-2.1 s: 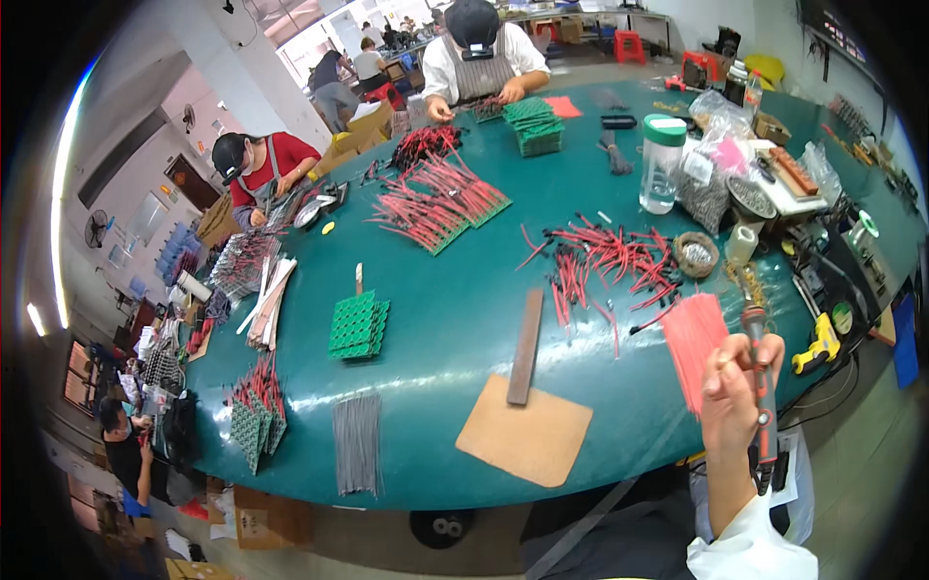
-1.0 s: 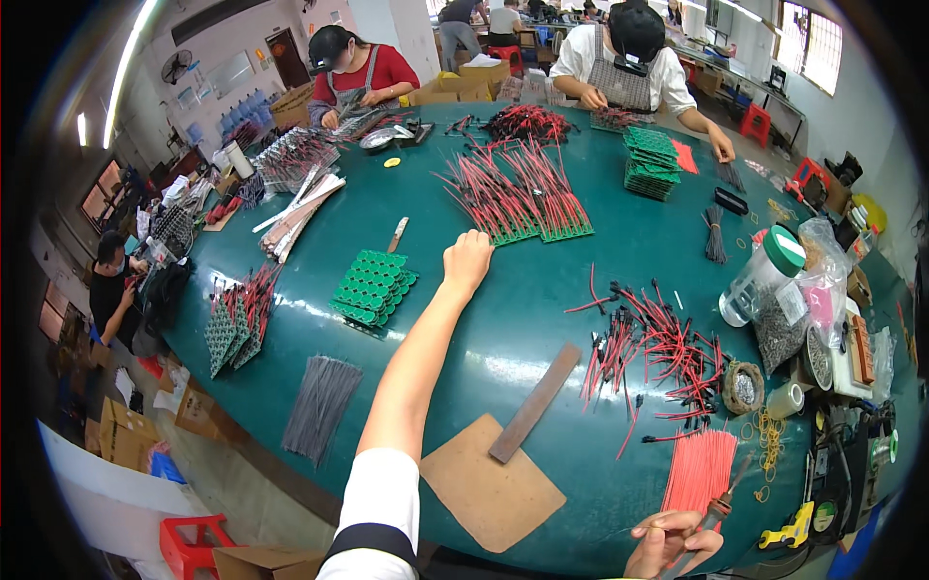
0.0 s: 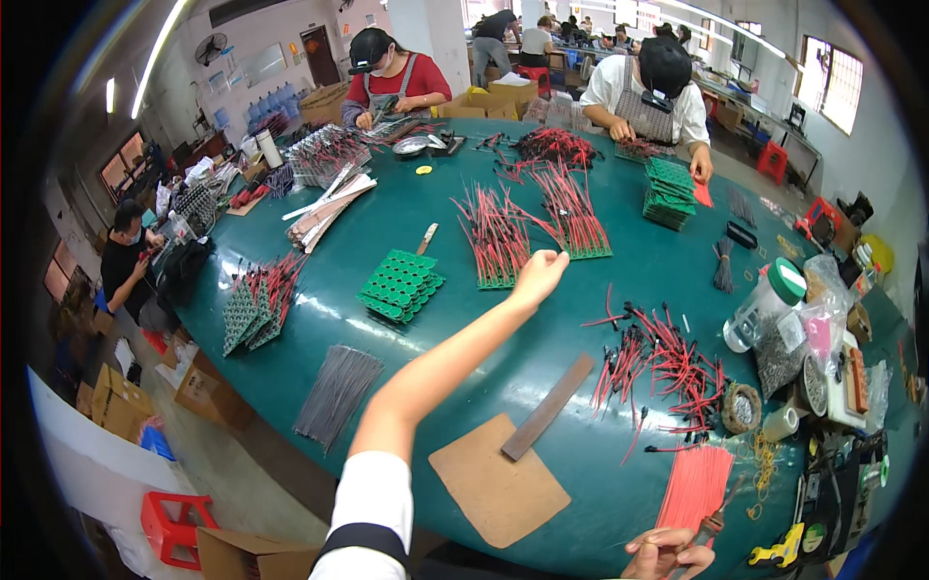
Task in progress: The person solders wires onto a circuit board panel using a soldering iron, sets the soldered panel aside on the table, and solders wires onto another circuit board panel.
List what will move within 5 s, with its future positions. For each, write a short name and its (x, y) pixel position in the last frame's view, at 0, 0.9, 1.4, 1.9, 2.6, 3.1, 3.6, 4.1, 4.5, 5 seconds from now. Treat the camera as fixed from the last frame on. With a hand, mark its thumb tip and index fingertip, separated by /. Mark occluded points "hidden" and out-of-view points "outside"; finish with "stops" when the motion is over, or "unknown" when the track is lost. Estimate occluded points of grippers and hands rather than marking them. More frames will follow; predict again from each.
soldering iron: (703, 539) (708, 512) (709, 510) (709, 510) (710, 509) (709, 508) (710, 508) (702, 515) (701, 521) (700, 532)
left hand: (559, 253)/(552, 258) (550, 205)/(521, 215) (560, 203)/(529, 207) (551, 201)/(520, 206) (548, 198)/(518, 204) (544, 193)/(516, 193) (561, 192)/(536, 185) (547, 185)/(530, 197) (544, 190)/(543, 201) (560, 200)/(553, 215)

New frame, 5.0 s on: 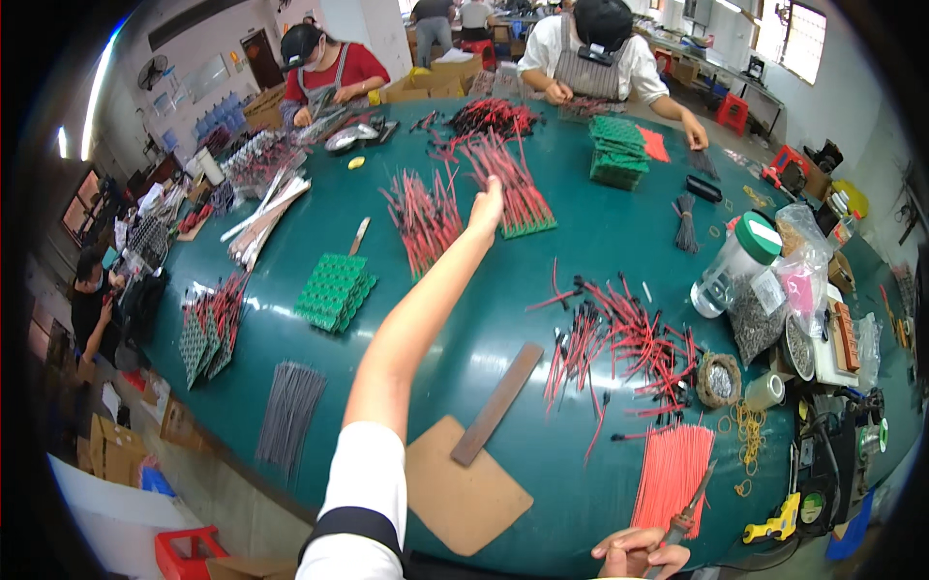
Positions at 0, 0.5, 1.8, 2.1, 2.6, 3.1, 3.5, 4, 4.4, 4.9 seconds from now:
soldering iron: (675, 534) (674, 564) outside (480, 483) (523, 551) (541, 455) (489, 347) (481, 346) (577, 424) (631, 442)
circuit board panel with red wires: (430, 235) (434, 239) (419, 339) (419, 339) (419, 339) (419, 339) (419, 339) (425, 280) (416, 321) (526, 352)
brown cardboard mat: (466, 487) (466, 487) (466, 487) (466, 487) (454, 504) (428, 401) (428, 334) (426, 336) (453, 400) (524, 418)
rusty metal bar: (498, 405) (498, 405) (498, 405) (499, 400) (429, 348) stops
thin solder wire: hidden hidden outside (452, 543) (423, 490) (344, 482) (353, 443) (351, 428) hidden hidden
left hand: (495, 174)/(492, 191) (468, 283)/(415, 270) (460, 574)/(474, 559) (398, 475)/(388, 460) (429, 505)/(400, 469) (358, 409)/(358, 381) (393, 326)/(382, 316) (398, 331)/(399, 325) (407, 405)/(418, 384) (483, 428)/(497, 410)
right hand: (612, 554)/(653, 550) (612, 579)/outside outside (468, 475)/(474, 471) (502, 572)/(511, 553) (500, 428)/(529, 436) (466, 339)/(486, 333) (470, 332)/(483, 325) (522, 399)/(557, 381) (585, 422)/(611, 397)

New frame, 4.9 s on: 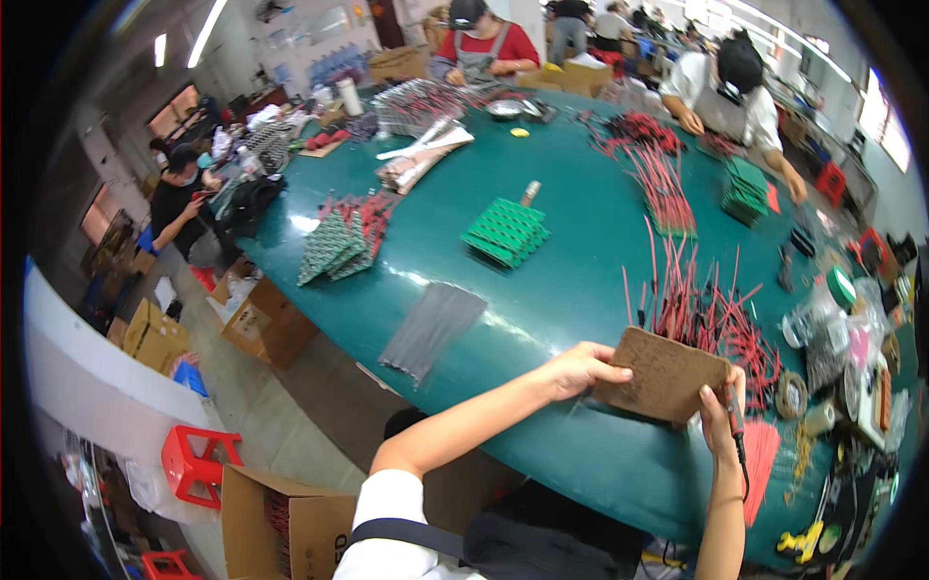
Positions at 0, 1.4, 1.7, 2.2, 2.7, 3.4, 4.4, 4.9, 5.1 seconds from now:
soldering iron: (733, 416) (636, 391) (634, 403) (631, 404) (604, 380) (611, 341) (705, 454) (690, 512) (689, 510)
circuit board panel with red wires: (688, 316) (589, 416) (592, 414) (596, 425) (597, 436) (600, 425) (600, 429) (600, 431) (588, 432)
brown cardboard mat: (663, 376) (581, 424) (586, 421) (581, 422) (581, 437) stops
rusty metal bar: (601, 298) (601, 298) (601, 298) (601, 298) (601, 298) (599, 296) (644, 369) stops
thin solder wire: hidden (562, 480) (552, 471) (489, 436) hidden hidden hidden hidden hidden
left hand: (629, 377)/(636, 368) (559, 477)/(578, 441) (556, 451)/(576, 443) (558, 438)/(603, 415) (573, 451)/(595, 419) (594, 463)/(602, 420) (593, 462)/(601, 418) (589, 469)/(602, 420) (570, 466)/(581, 449)
right hand: (704, 392)/(726, 376) (631, 401)/(637, 395) (634, 409)/(624, 402) (623, 404)/(622, 398) (594, 361)/(595, 367) (611, 348)/(609, 342) (674, 466)/(681, 450) (677, 506)/(688, 482) (673, 506)/(674, 492)

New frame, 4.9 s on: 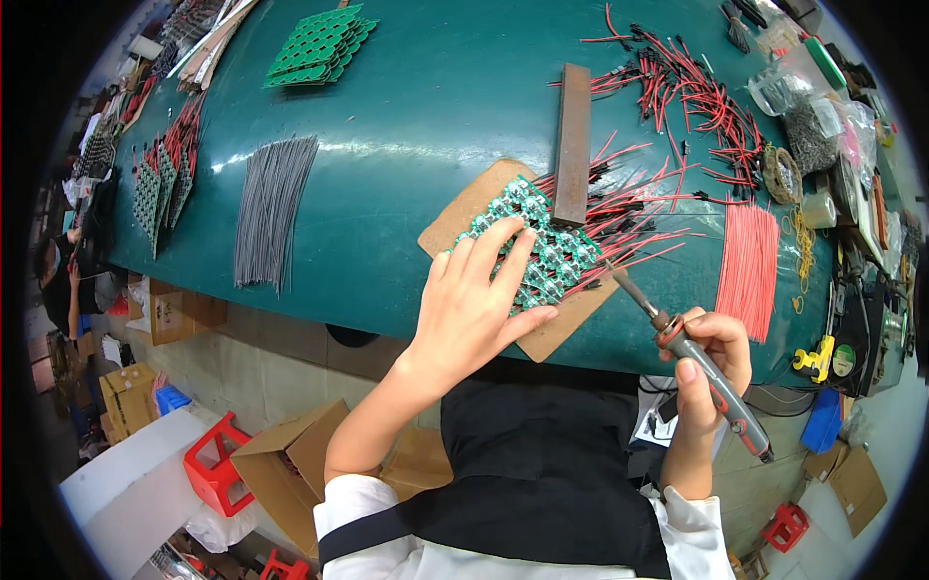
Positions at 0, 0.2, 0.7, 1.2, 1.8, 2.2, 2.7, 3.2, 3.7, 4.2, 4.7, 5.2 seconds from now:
soldering iron: (703, 370) (702, 371) (641, 387) (634, 382) (635, 381) (628, 385) (651, 374) (672, 359) (681, 350) (687, 338) (696, 319) (797, 259)
thin solder wire: hidden hidden (499, 346) (508, 342) (499, 345) (499, 345) (511, 335) (521, 327) (529, 312) (543, 296) (578, 279) (475, 252)
left hand: (538, 309)/(530, 237) (506, 319)/(512, 292) (488, 348)/(483, 347) (502, 344)/(495, 345) (489, 344)/(489, 346) (489, 344)/(488, 346) (510, 333)/(508, 334) (524, 323)/(519, 320) (537, 310)/(533, 304) (548, 295)/(551, 291) (564, 284)/(570, 275) (488, 254)/(483, 242)
right hand: (682, 363)/(690, 317) (676, 366)/(672, 338) (598, 382)/(594, 360) (592, 376)/(587, 354) (597, 375)/(591, 354) (588, 377)/(583, 355) (613, 365)/(611, 340) (633, 354)/(631, 328) (644, 345)/(639, 319) (653, 332)/(647, 306) (662, 314)/(655, 292) (793, 229)/(798, 216)

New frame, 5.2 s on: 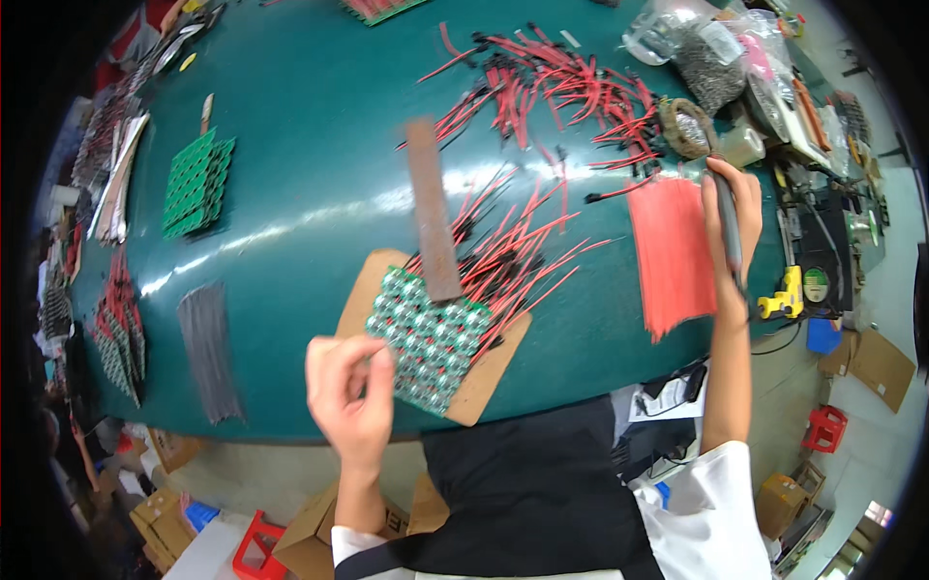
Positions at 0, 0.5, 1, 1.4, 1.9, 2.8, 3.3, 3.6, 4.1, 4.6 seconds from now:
soldering iron: (726, 217) (583, 402) (573, 393) (574, 417) (560, 418) (552, 440) (532, 460) (544, 471) (521, 474) (542, 451)
thin solder wire: (374, 355) (459, 334) (456, 344) (454, 351) (445, 361) (428, 377) (426, 395) (425, 405) (418, 405) (411, 405)
left hand: (387, 352)/(377, 346) (450, 342)/(448, 333) (457, 338)/(457, 329) (441, 358)/(439, 352) (446, 354)/(445, 349) (430, 377)/(427, 377) (436, 389)/(434, 388) (421, 401)/(415, 401) (426, 400)/(421, 399) (411, 403)/(399, 404)
right hand: (713, 186)/(715, 170) (549, 389)/(553, 375) (537, 382)/(537, 365) (538, 407)/(543, 390) (523, 399)/(524, 387) (514, 424)/(512, 412) (496, 439)/(497, 430) (506, 453)/(510, 443) (486, 454)/(484, 445) (507, 437)/(505, 427)

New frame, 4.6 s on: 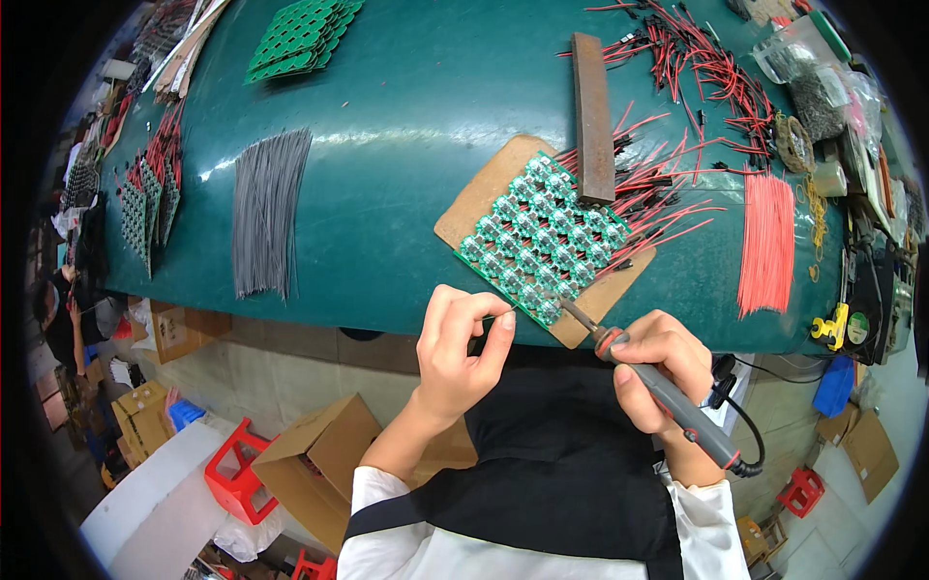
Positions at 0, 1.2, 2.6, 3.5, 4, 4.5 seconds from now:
soldering iron: (656, 386) (669, 343) (729, 281) (691, 317) (687, 316) (692, 328)
thin solder wire: (508, 313) (543, 299) (575, 263) (574, 232) (559, 232) (553, 251)
left hand: (505, 312)/(497, 308) (531, 302)/(531, 297) (574, 266)/(572, 253) (562, 235)/(563, 227) (552, 239)/(554, 228) (539, 255)/(542, 245)
right hand: (619, 366)/(625, 352) (630, 340)/(625, 320) (690, 283)/(687, 263) (652, 295)/(661, 279) (653, 297)/(660, 279) (655, 309)/(660, 295)

